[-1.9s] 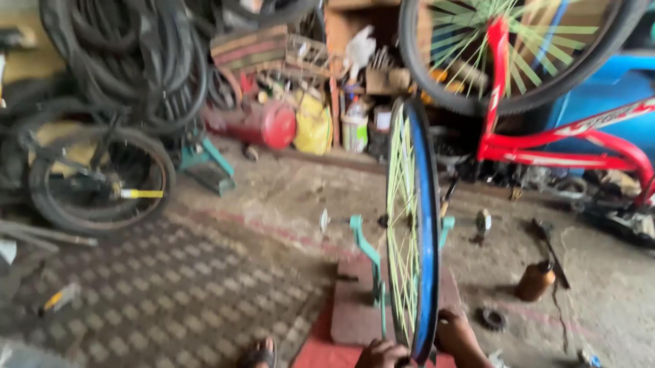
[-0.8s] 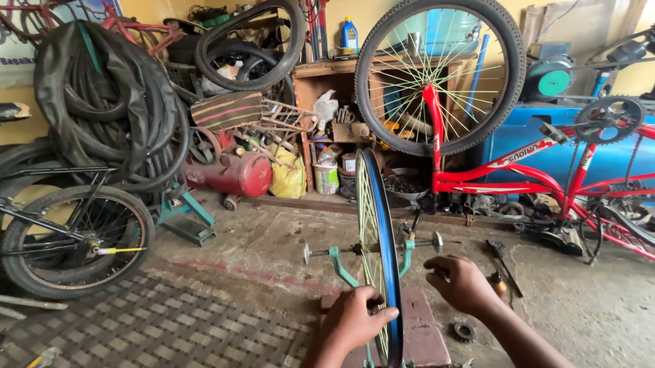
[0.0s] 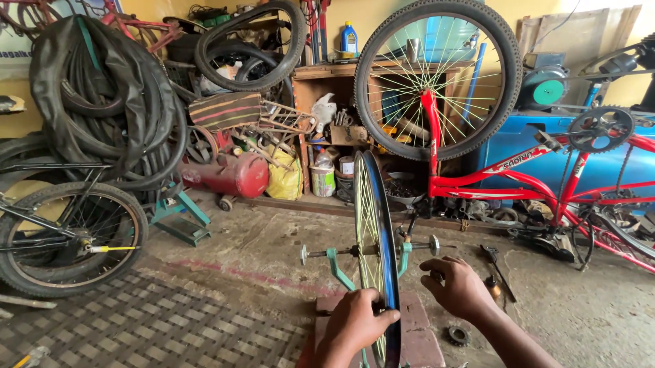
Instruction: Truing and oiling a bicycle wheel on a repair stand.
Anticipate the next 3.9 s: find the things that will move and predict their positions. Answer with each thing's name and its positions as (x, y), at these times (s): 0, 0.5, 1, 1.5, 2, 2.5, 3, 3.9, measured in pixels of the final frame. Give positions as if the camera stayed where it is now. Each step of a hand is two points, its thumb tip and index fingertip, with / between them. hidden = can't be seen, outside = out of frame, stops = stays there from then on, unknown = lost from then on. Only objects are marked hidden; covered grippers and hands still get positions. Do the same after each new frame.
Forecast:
bicycle wheel with blue rim and green spokes: (376, 256) (377, 255) (381, 254) (384, 252) (382, 251) (382, 252) (383, 252) (384, 245)
left hand: (397, 315)/(378, 307) (396, 316)/(379, 311) (394, 300)/(381, 296) (405, 350)/(388, 335) (388, 278)/(378, 276) (396, 290)/(385, 282) (401, 300)/(387, 291) (418, 300)/(384, 265)
right hand: (424, 279)/(425, 266) (423, 279)/(425, 267) (430, 285)/(430, 272) (431, 289)/(432, 275) (433, 287)/(433, 273) (430, 288)/(430, 273) (429, 289)/(431, 273) (426, 326)/(424, 309)

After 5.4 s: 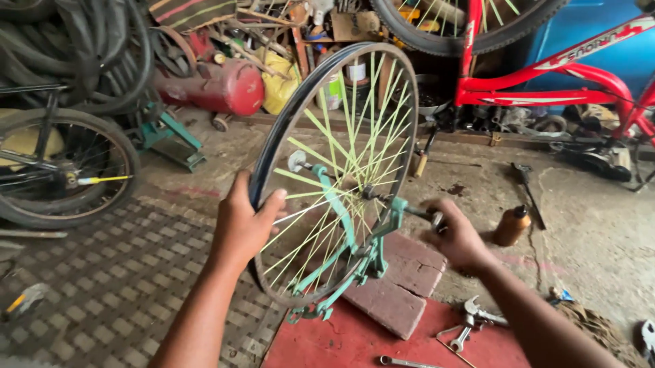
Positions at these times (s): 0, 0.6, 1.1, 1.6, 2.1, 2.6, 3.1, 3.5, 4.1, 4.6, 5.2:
left hand: (280, 192)/(266, 180) (277, 199)/(271, 187) (276, 198)/(269, 189) (279, 197)/(260, 185) (346, 240)/(339, 192) (329, 195)/(328, 191) (328, 194)/(328, 198) (329, 193)/(329, 197) (329, 195)/(326, 182) (328, 194)/(325, 176) (341, 239)/(326, 206)
right hand: (419, 228)/(424, 206) (437, 207)/(424, 216) (434, 209)/(427, 212) (433, 218)/(428, 211) (419, 232)/(428, 212) (415, 230)/(423, 215) (419, 230)/(423, 211) (435, 209)/(427, 217) (430, 214)/(426, 214) (440, 206)/(432, 224) (436, 211)/(432, 216)

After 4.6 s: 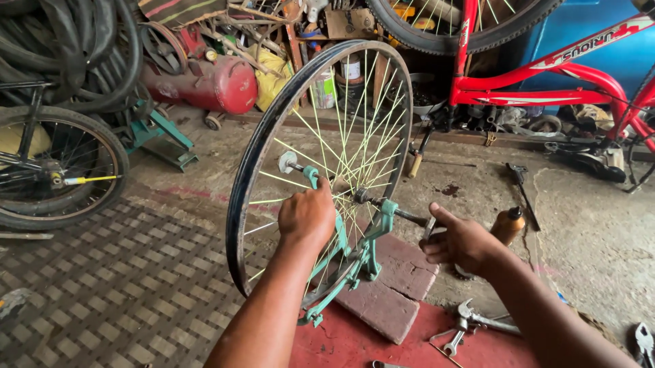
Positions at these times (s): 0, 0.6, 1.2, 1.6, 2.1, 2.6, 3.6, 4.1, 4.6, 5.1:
bicycle wheel with blue rim and green spokes: (324, 181) (325, 175) (327, 180) (329, 178) (329, 178) (330, 179) (344, 185) (332, 194) (328, 191) (329, 189)
left hand: (319, 195)/(317, 176) (332, 242)/(318, 207) (327, 237)/(315, 239) (327, 233)/(316, 239) (327, 232)/(316, 240) (326, 232)/(314, 244) (370, 186)/(369, 183) (274, 178)/(277, 171) (277, 164)/(285, 169) (275, 158)/(285, 172)
right hand: (434, 208)/(426, 226) (429, 213)/(426, 218) (423, 231)/(424, 214) (437, 213)/(432, 220) (427, 231)/(434, 210) (436, 219)/(442, 199) (369, 219)/(371, 189) (371, 200)/(376, 192) stops

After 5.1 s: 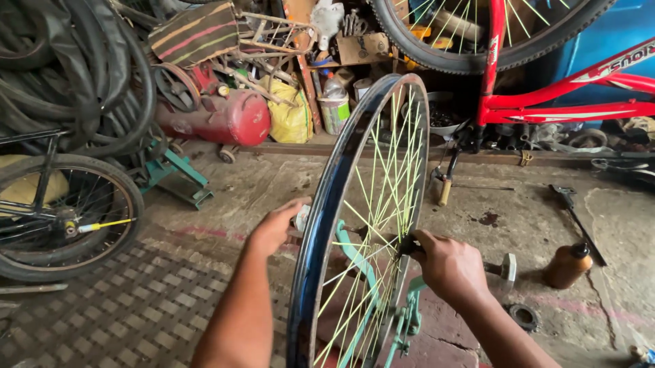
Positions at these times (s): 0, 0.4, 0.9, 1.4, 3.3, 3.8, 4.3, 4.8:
bicycle wheel with blue rim and green spokes: (361, 237) (359, 236) (356, 232) (365, 231) hidden (430, 203) (411, 301) (432, 319)
teal truing stand with maroon base: (394, 315) (394, 315) (394, 315) (394, 315) (234, 294) (188, 328) stops
left hand: (297, 200)/(308, 214) (301, 203)/(312, 204) (301, 199)/(308, 206) (361, 181)/(350, 163) (215, 266)/(183, 265) (273, 224)/(270, 220) (370, 265)/(339, 211) (439, 267)/(386, 200)
right hand: (411, 248)/(413, 238) (417, 246)/(415, 247) (417, 249)/(423, 242) (421, 239)/(426, 248) unknown

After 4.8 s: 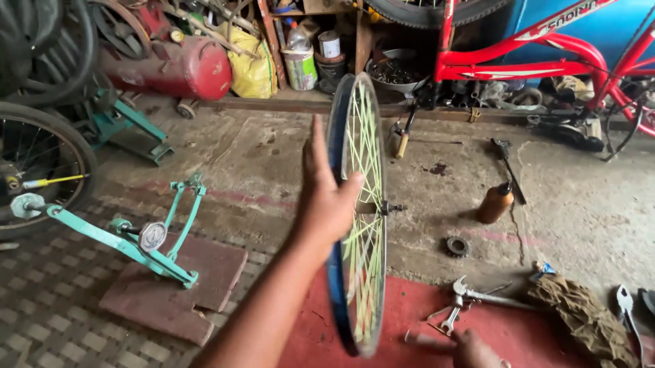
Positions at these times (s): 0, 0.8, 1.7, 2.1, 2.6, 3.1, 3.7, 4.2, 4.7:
bicycle wheel with blue rim and green spokes: (357, 211) (375, 183) (343, 203) (339, 203) (340, 204) (339, 207) (336, 220) (323, 230) (329, 232)
steel ring spanner: (442, 343) (433, 301) stops
left hand: (363, 170)/(323, 118) (413, 107)/(371, 97) (319, 127)/(302, 130) (318, 124)/(299, 131) (320, 125)/(300, 132) (325, 126)/(308, 133) (329, 215)/(329, 200) (326, 231)/(329, 228) (324, 236)/(328, 228)
right hand: (447, 351)/(453, 341) (520, 130)/(527, 128) (385, 231)/(390, 242) (388, 226)/(389, 240) (391, 225)/(390, 244) (393, 223)/(392, 243) (381, 237)/(383, 219) (379, 239)/(383, 237) (383, 235)/(386, 234)

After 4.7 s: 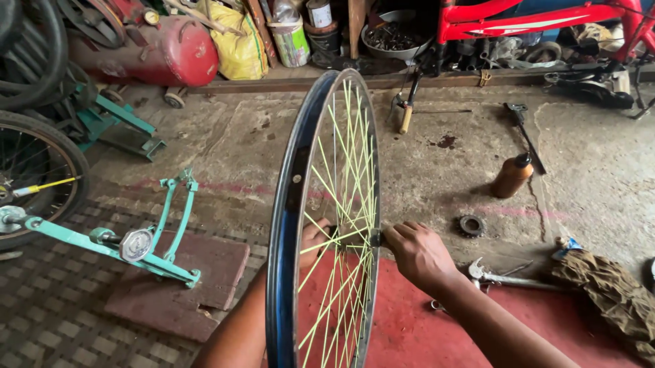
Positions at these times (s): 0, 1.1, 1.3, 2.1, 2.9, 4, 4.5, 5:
bicycle wheel with blue rim and green spokes: (327, 233) (359, 230) (353, 224) (368, 214) (382, 208) (397, 205) stops
left hand: (325, 234)/(329, 224) (352, 266)/(343, 228) (349, 250)/(344, 236) (336, 208)/(332, 215) (338, 199)/(338, 204) (343, 199)/(341, 206) stops
right hand: (384, 241)/(387, 238) (379, 266)/(383, 214) (370, 252)/(377, 212) (394, 208)/(396, 222) (403, 211)/(407, 198) unknown

